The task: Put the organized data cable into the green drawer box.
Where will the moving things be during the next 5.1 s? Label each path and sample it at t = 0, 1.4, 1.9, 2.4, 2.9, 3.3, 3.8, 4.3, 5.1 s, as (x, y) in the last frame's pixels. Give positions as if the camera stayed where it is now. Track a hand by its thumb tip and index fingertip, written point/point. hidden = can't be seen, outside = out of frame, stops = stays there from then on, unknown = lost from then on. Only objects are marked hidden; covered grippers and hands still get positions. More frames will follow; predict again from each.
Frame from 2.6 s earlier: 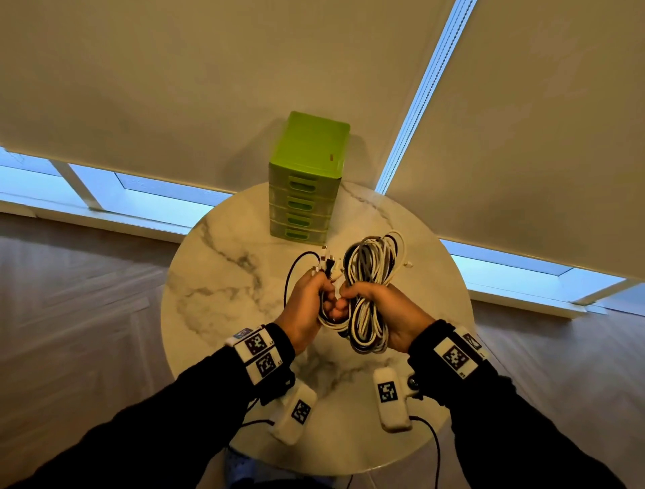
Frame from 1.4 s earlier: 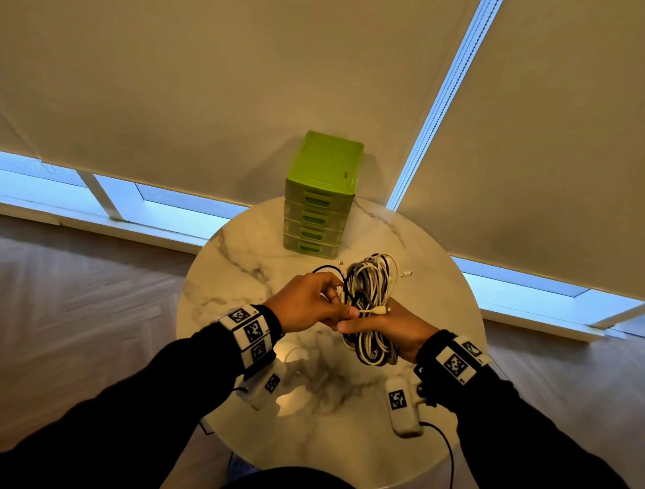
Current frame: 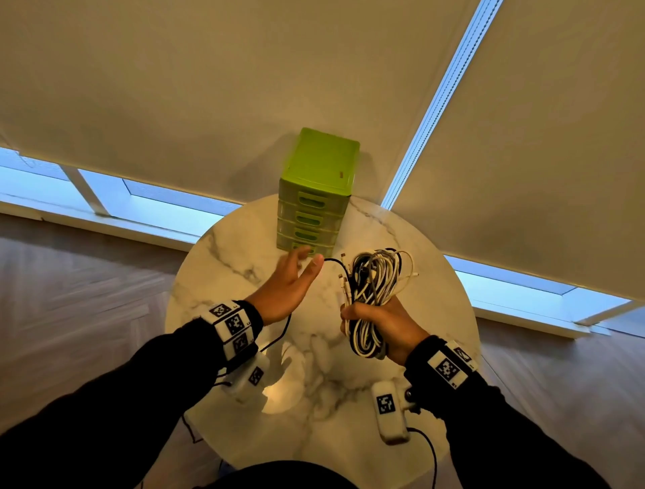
bundle of black and white data cables: (371, 301) (378, 277) (395, 297) (357, 294) (374, 288) (378, 284) (395, 276) (378, 302) (356, 281)
left hand: (325, 260)/(320, 255) (333, 309)/(319, 331) (306, 285)/(300, 284) (338, 232)/(353, 252) (337, 241)/(348, 248) (342, 244)/(336, 246) (346, 314)/(328, 327) (336, 274)/(327, 271) (376, 259)/(334, 232)
right hand: (342, 315)/(344, 304) (353, 269)/(348, 274) (372, 310)/(373, 309) (324, 309)/(332, 279) (346, 300)/(348, 285) (351, 286)/(351, 283) (367, 272)/(365, 281) (355, 323)/(351, 308) (335, 301)/(341, 273)

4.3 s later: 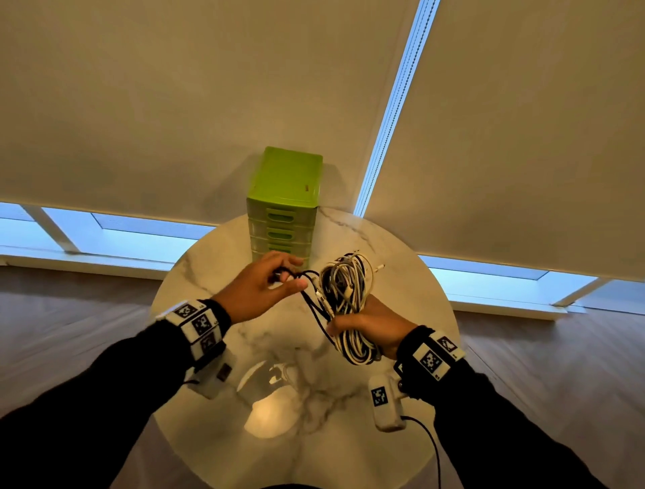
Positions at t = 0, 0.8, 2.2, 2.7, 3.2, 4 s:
bundle of black and white data cables: (349, 307) (326, 289) (341, 282) (290, 302) (308, 296) (323, 301)
translucent drawer with green handle: (277, 259) (277, 259) (277, 259) (277, 259) (277, 259) (278, 273)
left hand: (305, 284)/(296, 282) (337, 264)/(301, 244) (298, 300)/(300, 308) (314, 289)/(272, 250) (302, 263)/(300, 264) (273, 281)/(281, 285)
right hand: (328, 329)/(325, 316) (307, 310)/(312, 283) (313, 277)/(314, 277) (277, 327)/(273, 303) (293, 313)/(295, 298) (305, 314)/(309, 301)

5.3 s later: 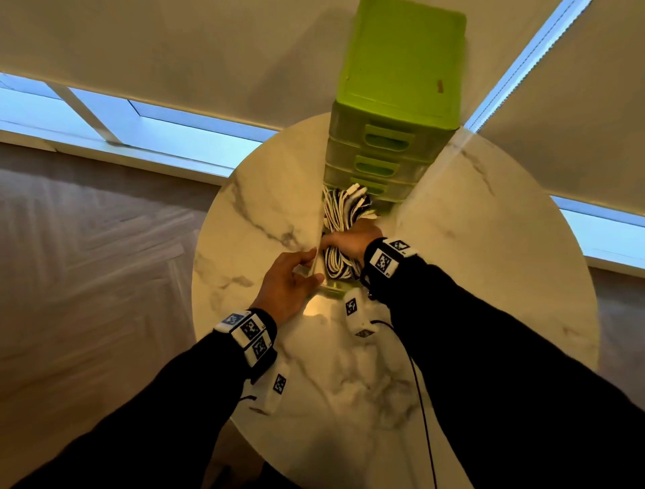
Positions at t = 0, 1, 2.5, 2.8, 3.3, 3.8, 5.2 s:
bundle of black and white data cables: (344, 232) (360, 240) (356, 237) (358, 236) (358, 235) (358, 236) (357, 229)
translucent drawer with green handle: (345, 252) (352, 254) (352, 254) (352, 254) (352, 254) (352, 254) (356, 245)
left hand: (319, 275)/(313, 254) (363, 229)/(369, 215) (360, 249)/(368, 206) (369, 250)/(377, 207) (361, 250)/(390, 209) (358, 239)/(378, 207) (361, 210)/(324, 160)
right hand: (321, 241)/(340, 237) (352, 243)/(377, 222) (360, 236)/(375, 208) (363, 248)/(377, 219) (346, 247)/(368, 212) (333, 301)/(356, 239) (356, 296)/(362, 226)

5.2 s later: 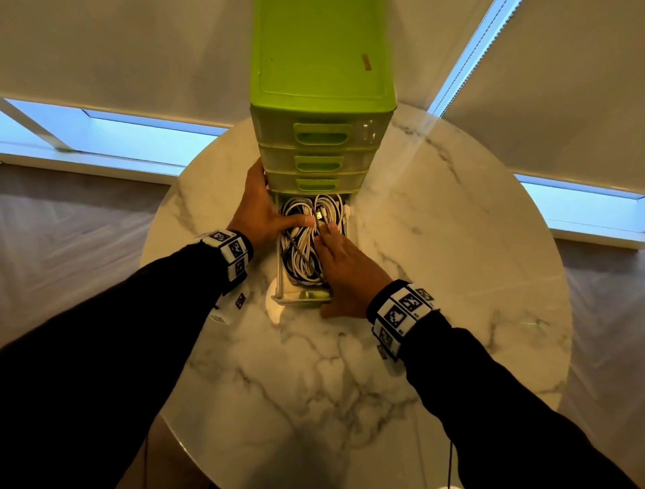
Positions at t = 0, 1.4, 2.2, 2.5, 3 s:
bundle of black and white data cables: (311, 238) (313, 232) (320, 216) (310, 207) (317, 202)
translucent drawer with green handle: (311, 255) (316, 248) (324, 233) (312, 221) (316, 213)
left hand: (314, 217)/(272, 163) (305, 199)/(277, 152) (299, 188)/(282, 147) (296, 191)/(281, 151) (297, 193)/(283, 151)
right hand: (317, 310)/(318, 233) (321, 298)/(315, 225) (327, 270)/(322, 208) (327, 239)/(317, 193) (346, 229)/(343, 207)

